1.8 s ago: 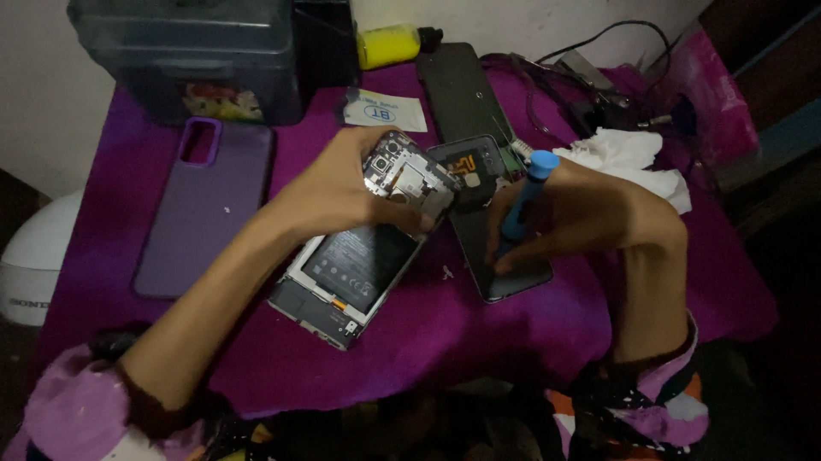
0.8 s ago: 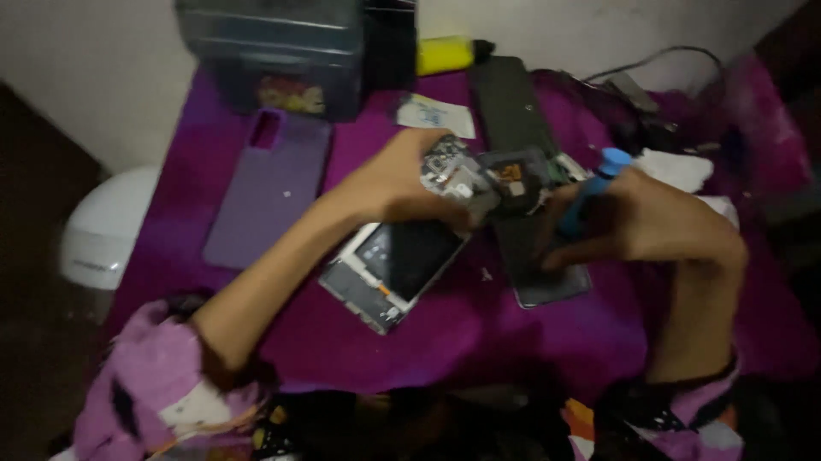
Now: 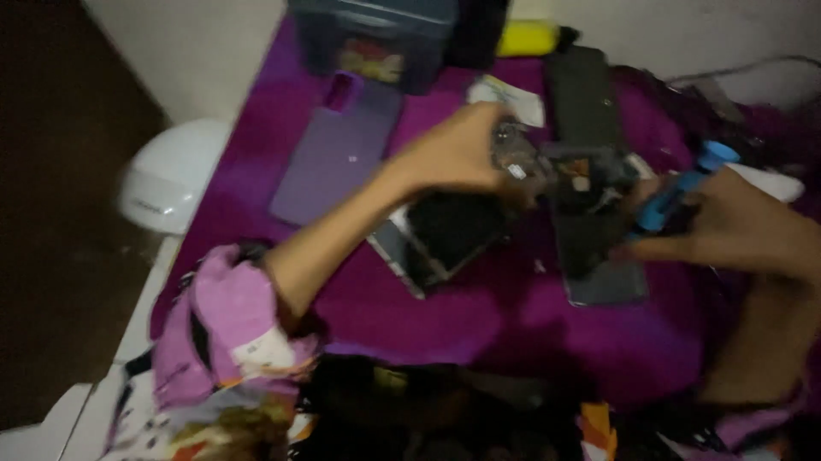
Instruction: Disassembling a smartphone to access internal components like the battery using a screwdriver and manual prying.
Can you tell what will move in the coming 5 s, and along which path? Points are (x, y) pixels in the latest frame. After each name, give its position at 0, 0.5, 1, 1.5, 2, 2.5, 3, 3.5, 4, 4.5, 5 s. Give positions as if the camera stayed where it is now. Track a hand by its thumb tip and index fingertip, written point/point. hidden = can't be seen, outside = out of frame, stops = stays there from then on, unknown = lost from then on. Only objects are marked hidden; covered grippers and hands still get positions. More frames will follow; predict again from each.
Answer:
blue precision screwdriver: (667, 205) (666, 199) (714, 174) (769, 156) (769, 156) (776, 157) (783, 156) (794, 151) outside outside outside
left hand: (524, 205)/(518, 138) (520, 219)/(497, 131) (572, 232)/(581, 202) (594, 253)/(587, 235) (604, 246)/(605, 232) (602, 247)/(601, 236) (582, 257)/(562, 248) (618, 224)/(630, 217) (642, 220)/(659, 203) (664, 183)/(653, 214) (632, 132)/(655, 162)
right hand: (626, 261)/(628, 241) (614, 256)/(612, 246) (635, 237)/(636, 209) (670, 199)/(679, 188) (665, 199)/(680, 191) (670, 201)/(683, 191) (672, 201)/(692, 187) (683, 194)/(695, 181) (727, 153)/(740, 149) (728, 150)/(741, 146) (776, 121)/(790, 118)

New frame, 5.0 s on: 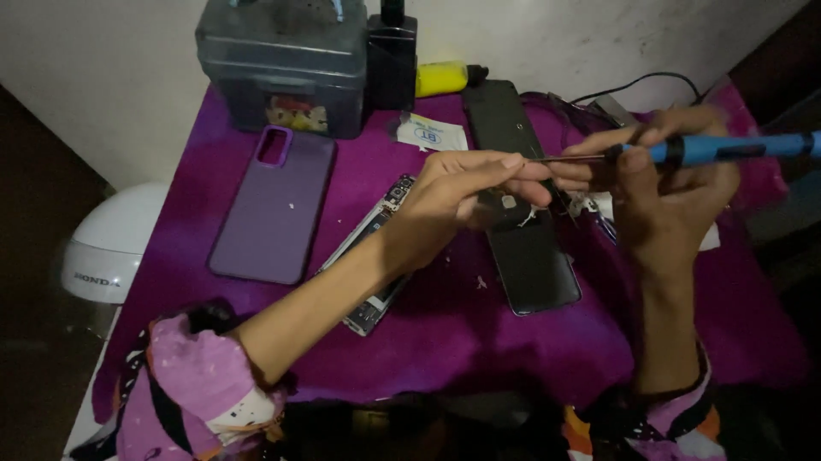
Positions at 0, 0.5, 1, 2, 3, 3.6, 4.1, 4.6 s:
opened smartphone with exposed battery: (375, 238) (375, 238) (375, 238) (375, 238) (388, 244) (421, 196) stops
blue precision screwdriver: (690, 151) (704, 174) (695, 204) (682, 177) (634, 148) (663, 184) stops
left hand: (520, 160)/(549, 181) (521, 161)/(547, 188) (522, 165)/(545, 195) (529, 157)/(528, 195) (439, 242)/(425, 182) (477, 204)/(472, 138) (482, 203)/(476, 147) (478, 203)/(474, 146)
right hand: (627, 139)/(639, 135) (614, 162)/(636, 153) (636, 181)/(601, 190) (644, 178)/(605, 165) (570, 151)/(559, 152) (627, 166)/(596, 170) (624, 167)/(590, 167) (613, 169)/(587, 172)

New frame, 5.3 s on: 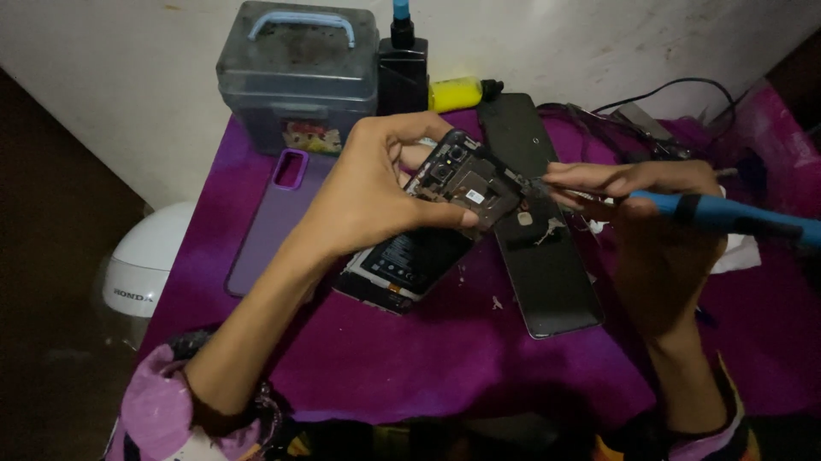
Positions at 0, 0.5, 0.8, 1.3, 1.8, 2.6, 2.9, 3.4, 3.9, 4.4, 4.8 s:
blue precision screwdriver: (693, 209) (693, 209) (690, 209) (685, 209) (683, 211) (676, 207) (677, 205) (679, 205) (676, 202) (689, 208) (683, 208)
left hand: (482, 225)/(470, 170) (479, 223)/(468, 168) (478, 220)/(465, 164) (474, 219)/(462, 164) (467, 219)/(461, 163) (451, 213)/(456, 161) (445, 214)/(461, 161) (452, 220)/(474, 166) (446, 222)/(466, 164) (455, 224)/(474, 169) (455, 226)/(475, 172)
right hand: (629, 191)/(616, 187) (614, 196)/(616, 187) (628, 199)/(610, 190) (643, 194)/(604, 194) (617, 199)/(602, 193) (608, 192)/(598, 188) (646, 189)/(607, 191) (636, 188)/(605, 189) (689, 180)/(604, 191) (686, 180)/(611, 193) (673, 185)/(603, 197)

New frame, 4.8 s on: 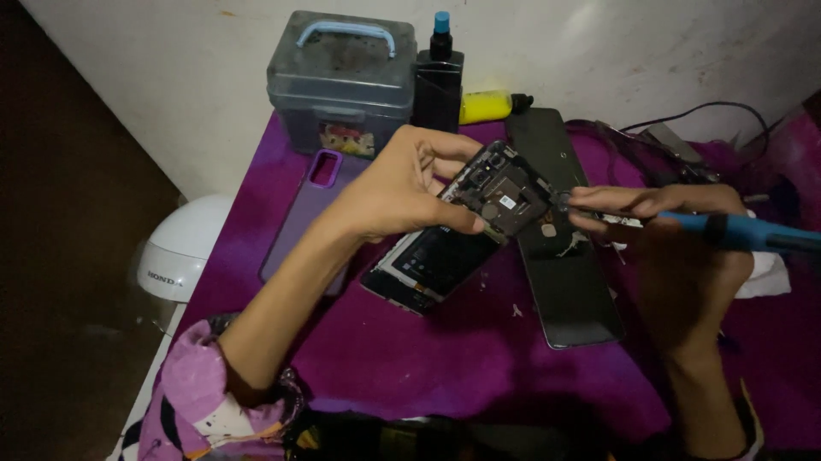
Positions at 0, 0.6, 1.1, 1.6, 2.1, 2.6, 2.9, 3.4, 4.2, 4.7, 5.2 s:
opened smartphone with exposed battery: (458, 229) (456, 229) (457, 230) (454, 230) (453, 230) (456, 231) (456, 228) (460, 228) (459, 220) (455, 127) (442, 115)
blue precision screwdriver: (716, 229) (715, 231) (717, 232) (726, 275) (667, 317) (671, 325) (679, 329) (707, 300) (692, 286) (687, 290) (675, 284)
left hand: (487, 232)/(510, 183) (487, 238)/(513, 183) (482, 241)/(511, 184) (470, 242)/(504, 183) (470, 240)/(509, 177) (471, 242)/(513, 175) (474, 239)/(511, 177) (477, 238)/(509, 186) (487, 218)/(511, 160) (454, 108)/(422, 32) (437, 89)/(394, 22)
right hand: (708, 206)/(635, 214) (689, 208)/(644, 206) (667, 209)/(649, 204) (665, 265)/(654, 265) (599, 315)/(579, 309) (606, 320)/(589, 314) (615, 322)/(590, 310) (613, 301)/(632, 306) (579, 324)/(629, 317) (580, 316)/(594, 330) (581, 318)/(599, 325)

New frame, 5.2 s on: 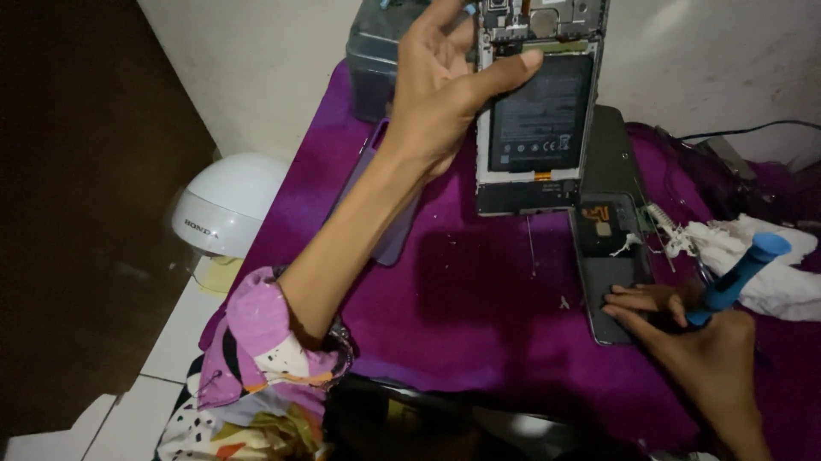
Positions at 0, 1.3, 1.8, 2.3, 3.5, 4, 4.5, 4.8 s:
opened smartphone with exposed battery: (539, 87) (541, 94) (539, 88) (539, 93) (540, 105) (540, 112) stops
blue precision screwdriver: (722, 292) (690, 286) (678, 287) (677, 283) (745, 254) (744, 323) (734, 320) (726, 321)
left hand: (539, 60)/outside (541, 61)/(511, 9) (538, 62)/(511, 2) (539, 67)/(512, 11) (539, 75)/(499, 34) (535, 82)/(501, 31) (545, 82)/(517, 44) (539, 84)/(510, 35)
right hand: (618, 314)/(636, 323) (614, 306)/(622, 302) (614, 311)/(625, 292) (613, 313)/(625, 295) (738, 294)/(714, 302) (652, 305)/(656, 311) (648, 312)/(649, 317) (640, 311)/(643, 313)

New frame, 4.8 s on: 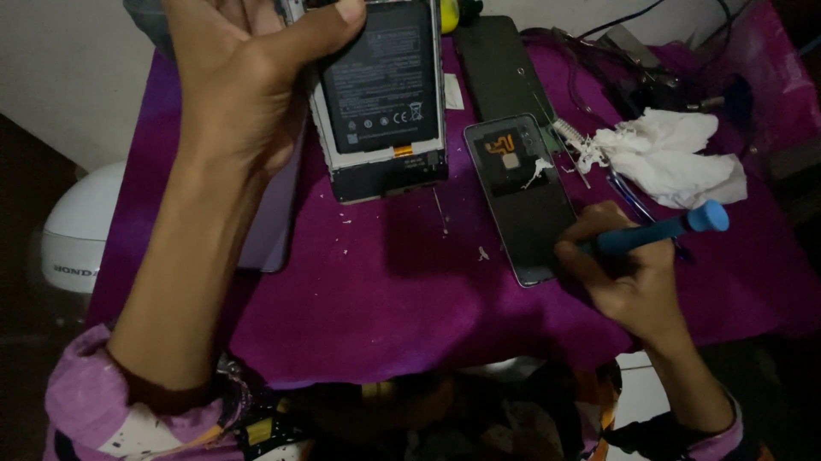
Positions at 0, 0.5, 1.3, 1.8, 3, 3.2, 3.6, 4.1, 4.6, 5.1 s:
opened smartphone with exposed battery: (373, 51) (383, 55) (410, 54) (421, 57) (400, 42) (402, 40) stops
blue precision screwdriver: (639, 237) (674, 215) (614, 108) (629, 92) (659, 100) (671, 99) (674, 101) (672, 98) (662, 98) (659, 92)
left hand: (359, 9)/outside (369, 14)/outside (404, 17)/outside (468, 153)/outside (447, 145)/outside (448, 143)/outside (451, 142)/outside stops
right hand: (558, 246)/(561, 248) (602, 251)/(599, 252) (569, 127)/(574, 187) (602, 87)/(568, 120) (575, 107)/(562, 122) (604, 88)/(575, 126) (594, 88)/(578, 126) (602, 83)/(575, 126) (600, 83)/(555, 131) (599, 82)/(564, 126)

